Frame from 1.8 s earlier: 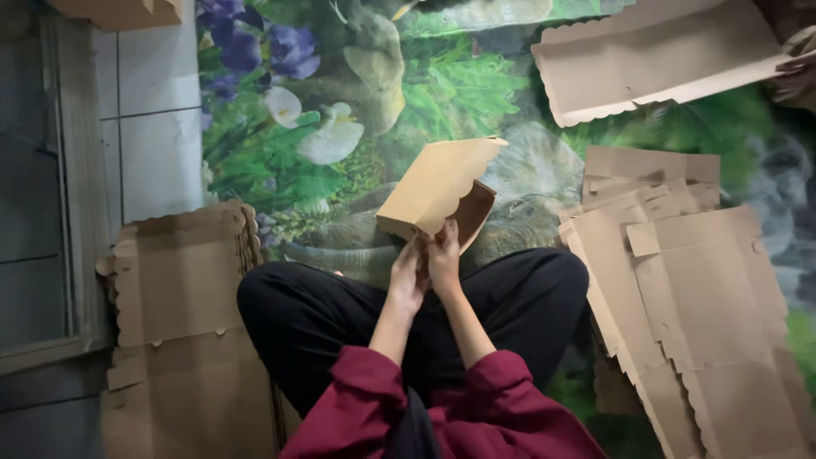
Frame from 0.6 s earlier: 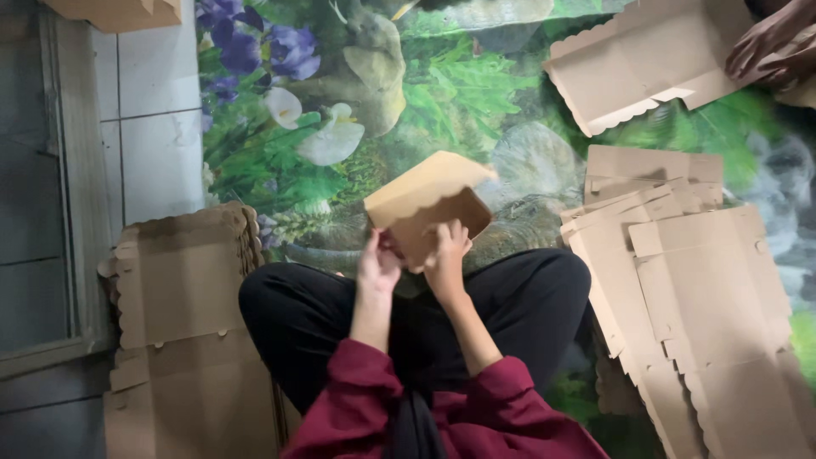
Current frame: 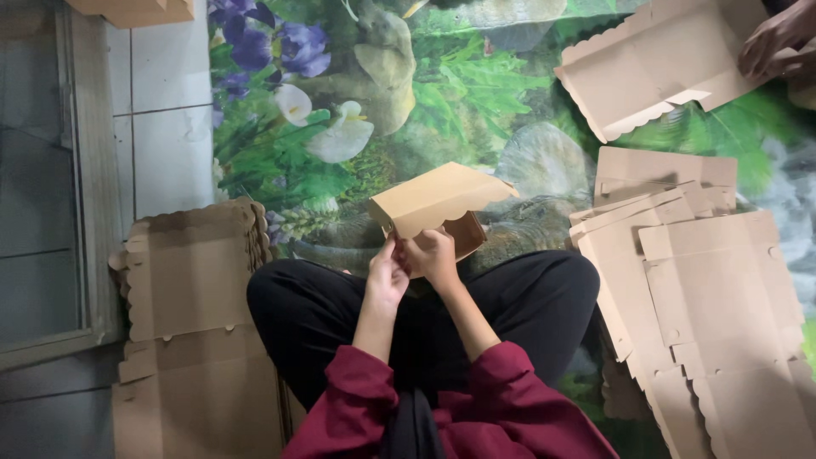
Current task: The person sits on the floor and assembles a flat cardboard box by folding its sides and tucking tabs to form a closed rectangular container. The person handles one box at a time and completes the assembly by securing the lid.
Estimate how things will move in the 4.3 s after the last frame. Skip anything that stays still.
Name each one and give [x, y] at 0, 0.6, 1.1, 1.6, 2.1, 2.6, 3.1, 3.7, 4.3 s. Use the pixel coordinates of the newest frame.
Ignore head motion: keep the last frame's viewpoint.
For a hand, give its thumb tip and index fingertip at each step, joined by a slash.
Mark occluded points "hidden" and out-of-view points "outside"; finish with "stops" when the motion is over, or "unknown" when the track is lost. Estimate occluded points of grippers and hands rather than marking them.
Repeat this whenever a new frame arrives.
brown cardboard box with scalloped lid: [440, 209] [443, 205] [444, 199] [432, 203] [401, 201] [397, 200] [394, 199] stops
left hand: [396, 226]/[400, 233] [387, 225]/[402, 224] [413, 226]/[411, 220] [385, 241]/[381, 233] [335, 209]/[349, 215] [433, 251]/[424, 245] [423, 246]/[415, 248] [429, 243]/[419, 241] [429, 241]/[418, 239]
right hand: [404, 241]/[412, 243] [407, 231]/[419, 231] [416, 236]/[425, 238] [501, 246]/[506, 226] [448, 231]/[454, 220] [445, 249]/[445, 231] [446, 237]/[441, 235] [439, 242]/[435, 237] [551, 269]/[555, 252]

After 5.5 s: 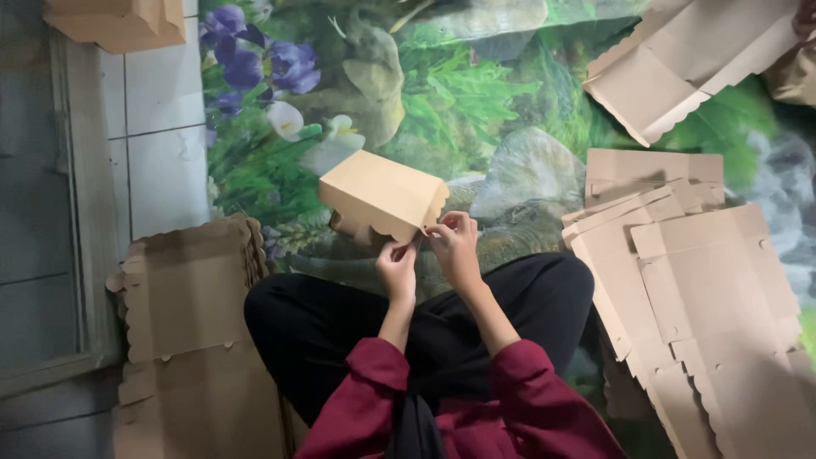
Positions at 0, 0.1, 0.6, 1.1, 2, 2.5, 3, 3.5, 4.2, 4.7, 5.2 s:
right hand: [431, 238]/[430, 233] [431, 236]/[429, 231] [429, 236]/[428, 232] [430, 242]/[427, 232] [432, 240]/[430, 230] [431, 242]/[435, 228] [426, 239]/[426, 234] [428, 242]/[427, 236] [422, 244]/[421, 238] stops

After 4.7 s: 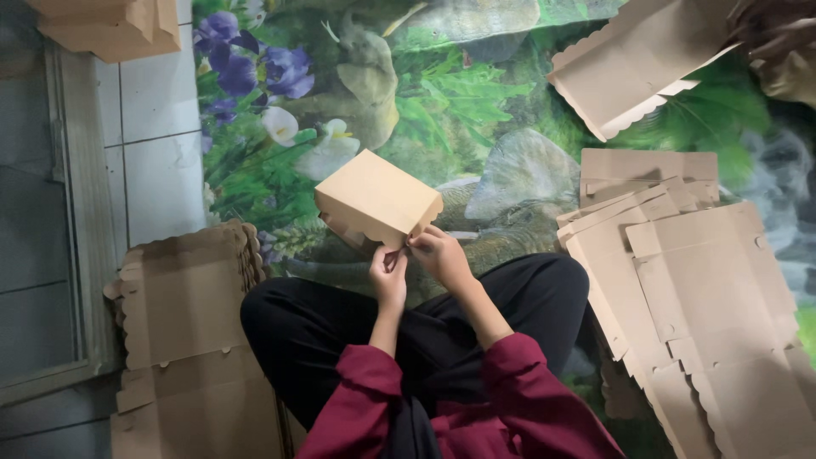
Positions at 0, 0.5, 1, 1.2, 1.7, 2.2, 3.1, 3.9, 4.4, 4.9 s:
brown cardboard box with scalloped lid: [377, 200] [377, 199] [376, 198] [373, 194] [377, 198] [380, 197] [379, 191] [388, 190] [392, 187] [405, 191]
left hand: [407, 252]/[400, 248] [407, 248]/[401, 246] [406, 245]/[400, 242] [408, 236]/[398, 236] [409, 237]/[403, 238] [408, 244]/[395, 247] [403, 237]/[402, 242] [341, 218]/[323, 218] [343, 180]/[330, 184] [372, 218]/[354, 215]
right hand: [410, 249]/[412, 246] [413, 248]/[414, 243] [414, 249]/[408, 244] [413, 256]/[404, 239] [414, 238]/[407, 231] [402, 235]/[397, 231] [406, 234]/[401, 234] [419, 229]/[417, 229] [417, 219]/[456, 207] [431, 224]/[444, 201]

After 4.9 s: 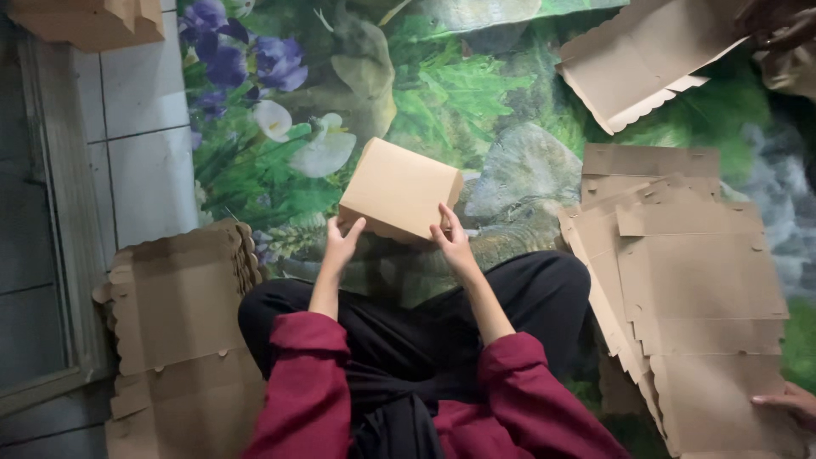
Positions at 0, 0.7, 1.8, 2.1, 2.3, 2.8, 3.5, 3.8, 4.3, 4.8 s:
left hand: [366, 219]/[348, 215] [358, 202]/[345, 200] [365, 227]/[343, 223] [374, 231]/[348, 229] [376, 233]/[353, 232] [374, 235]/[349, 237] [376, 240]/[345, 231] [384, 248]/[351, 220] [372, 248]/[353, 228] [368, 247]/[357, 234]
right hand: [428, 226]/[440, 202] [417, 249]/[440, 200] [426, 244]/[458, 201] [447, 215]/[447, 215] [444, 212]/[449, 213] [441, 213]/[449, 210] [443, 214]/[453, 205] [436, 228]/[445, 204] [443, 234]/[447, 208] [447, 235]/[452, 209]

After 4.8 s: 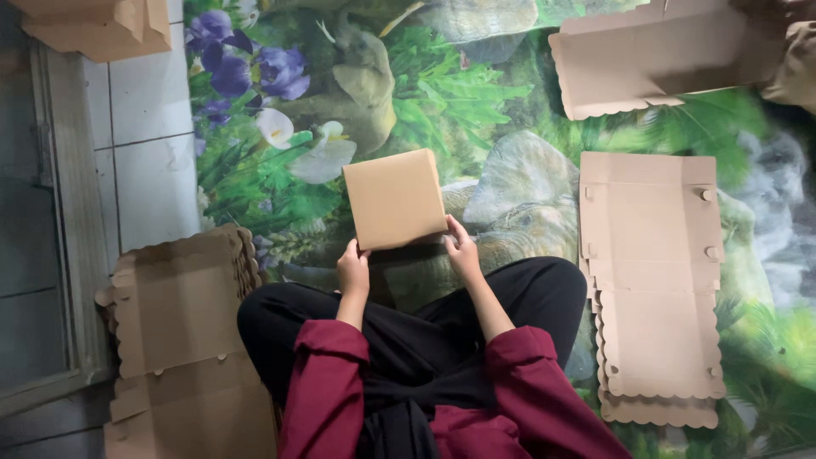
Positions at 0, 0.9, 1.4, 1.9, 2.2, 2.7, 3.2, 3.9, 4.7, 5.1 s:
brown cardboard box with scalloped lid: [395, 200] [394, 201] [394, 200] [398, 200] [395, 196] [395, 191] [392, 191] [386, 200] [403, 213] [402, 216]
left hand: [367, 251]/[356, 239] [364, 253]/[353, 238] [374, 245]/[352, 236] [376, 240]/[353, 233] [379, 242]/[340, 210] [362, 232]/[349, 190] [361, 232]/[345, 191] [361, 223]/[341, 230] [371, 244]/[358, 242] [370, 248]/[359, 248]
right hand: [445, 239]/[450, 214] [439, 246]/[443, 223] [434, 241]/[445, 216] [434, 232]/[451, 204] [434, 223]/[449, 195] [427, 221]/[448, 182] [426, 220]/[430, 177] [428, 240]/[445, 200] [452, 228]/[455, 222] [449, 239]/[452, 231]

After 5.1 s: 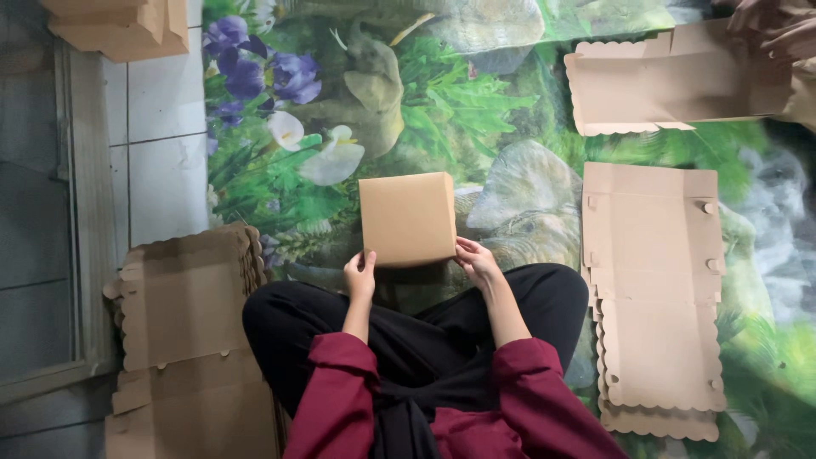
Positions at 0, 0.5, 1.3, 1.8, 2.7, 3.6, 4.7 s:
brown cardboard box with scalloped lid: [408, 219] [408, 218] [405, 214] [404, 209] [406, 208] stops
left hand: [375, 249]/[364, 249] [375, 249]/[366, 248] [376, 249]/[350, 239] [387, 244]/[395, 222] [383, 241]/[365, 244] [347, 242]/[354, 242] [364, 238]/[356, 236]
right hand: [453, 243]/[456, 236] [452, 243]/[455, 239] [443, 254]/[458, 229] [429, 247]/[421, 231] [444, 236]/[452, 232] [444, 227]/[448, 234] [444, 227]/[443, 237]

